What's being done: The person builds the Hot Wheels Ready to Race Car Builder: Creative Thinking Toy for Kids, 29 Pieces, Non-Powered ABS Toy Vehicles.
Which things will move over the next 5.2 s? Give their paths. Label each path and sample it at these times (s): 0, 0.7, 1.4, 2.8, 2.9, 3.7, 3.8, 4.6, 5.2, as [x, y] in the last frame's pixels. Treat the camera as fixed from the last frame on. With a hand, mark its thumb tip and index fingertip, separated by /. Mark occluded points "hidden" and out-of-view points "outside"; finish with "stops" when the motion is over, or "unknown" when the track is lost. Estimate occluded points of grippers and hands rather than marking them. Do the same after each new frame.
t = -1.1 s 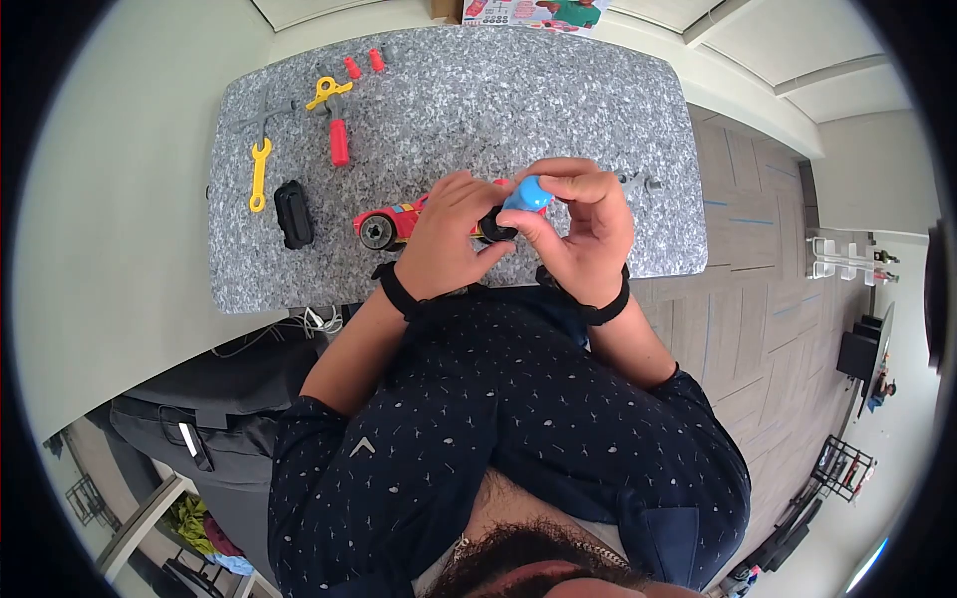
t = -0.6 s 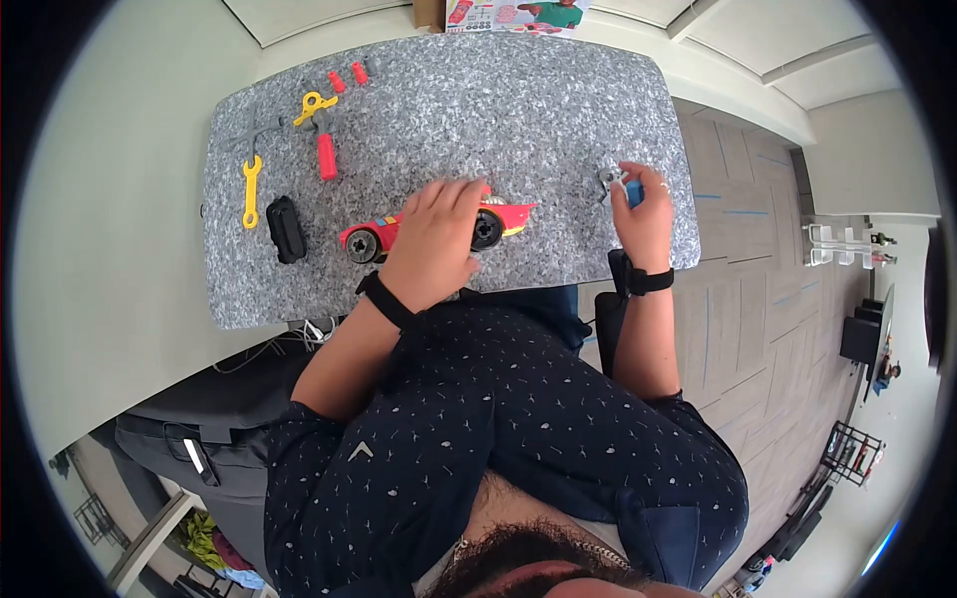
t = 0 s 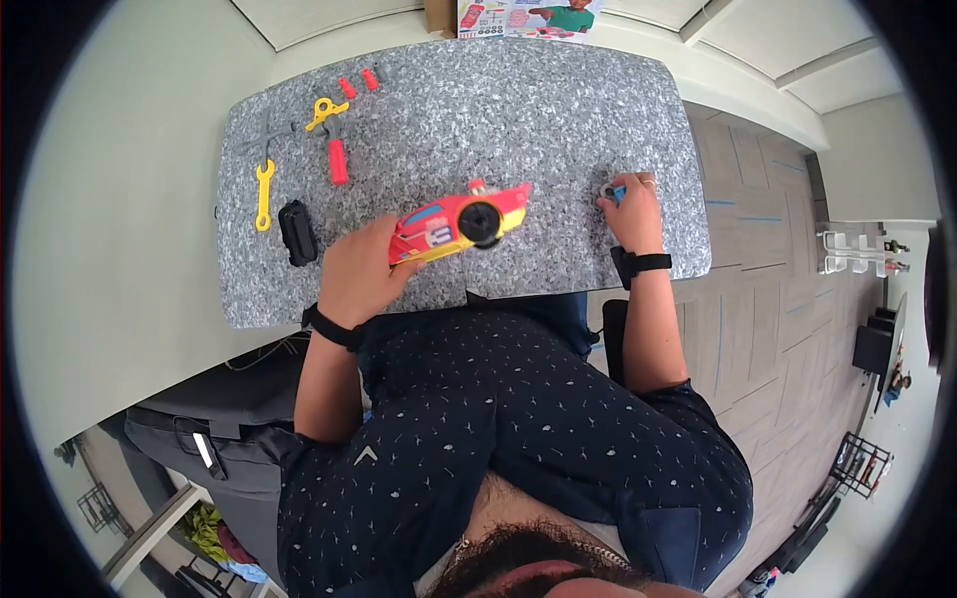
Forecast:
red and yellow toy car: [446, 227] [410, 192] [403, 194] [405, 191] [407, 191] [413, 189] [411, 190] [376, 186] [367, 183]
blue-handled toy screwdriver: [616, 194] [532, 248] [535, 240] [665, 183] [651, 182] [487, 248] [494, 251] [545, 243] [467, 238]
silver toy car grille: [556, 215] [480, 257] [443, 265] [435, 260] [435, 261] [433, 266] [430, 267] [413, 254] hidden
gray plastic screw: [645, 187] [645, 187] [645, 187] hidden hidden [444, 249] [448, 256] [427, 233] [412, 230]
left hand: [414, 266]/[398, 225] [430, 233]/[420, 195] [444, 269]/[419, 201] [423, 236]/[417, 209] [425, 236]/[418, 209] [432, 237]/[420, 210] [431, 239]/[419, 211] [414, 232]/[384, 201] [415, 234]/[371, 203]
right hand: [602, 202]/[616, 184] [498, 259]/[508, 247] [493, 250]/[512, 223] [653, 184]/[653, 169] [637, 185]/[638, 167] [463, 251]/[459, 239] [464, 256]/[461, 243] [543, 215]/[543, 219] [483, 251]/[466, 249]

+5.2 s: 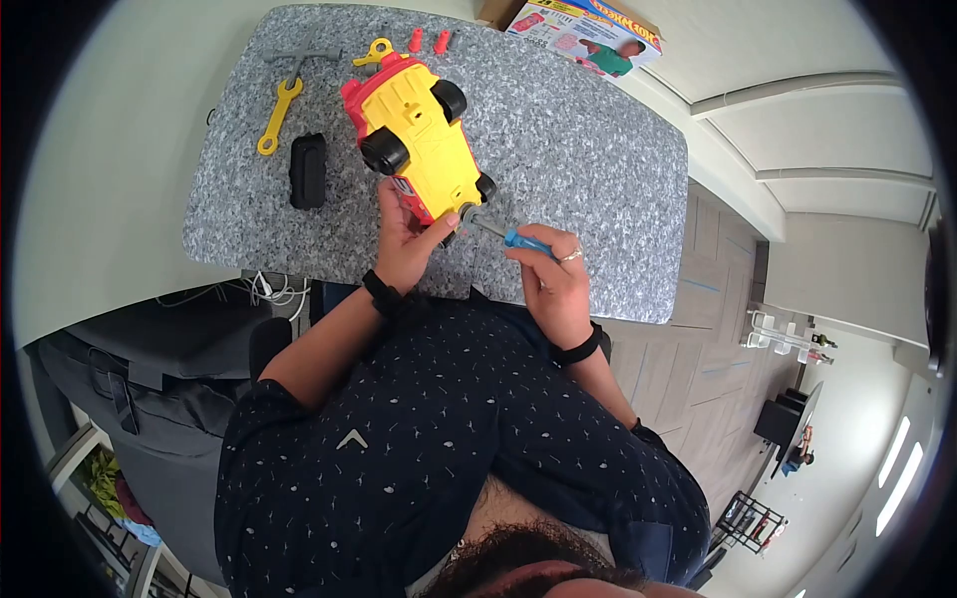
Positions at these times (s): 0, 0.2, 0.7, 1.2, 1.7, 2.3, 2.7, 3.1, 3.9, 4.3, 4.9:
red and yellow toy car: [422, 147] [431, 143] [443, 147] [448, 149] [454, 151] [466, 161] [414, 179] [455, 207] [481, 168] [492, 165] [498, 170]
blue-handled toy screwdriver: [514, 239] [513, 247] [511, 251] [513, 252] [513, 254] [506, 270] [547, 260] [562, 258] [592, 225] [585, 194] [577, 202]
gray plastic screw: [470, 214] [474, 212] [475, 216] [475, 220] [477, 223] [481, 233] [481, 246] hidden hidden hidden hidden
left hand: [453, 217]/[416, 168] [459, 226]/[421, 171] [462, 234]/[426, 171] [462, 238]/[429, 175] [463, 241]/[431, 175] [464, 246]/[436, 174] [448, 244]/[446, 199] [469, 264]/[475, 225] [414, 195]/[395, 144] [420, 180]/[411, 144] [386, 200]/[378, 168]
right hand: [523, 255]/[515, 250] [521, 255]/[523, 250] [512, 255]/[524, 266] [505, 256]/[523, 247] [507, 251]/[520, 252] [501, 258]/[507, 276] [511, 264]/[520, 247] [517, 262]/[533, 222] [563, 214]/[568, 199] [574, 193]/[588, 186] [619, 227]/[608, 229]

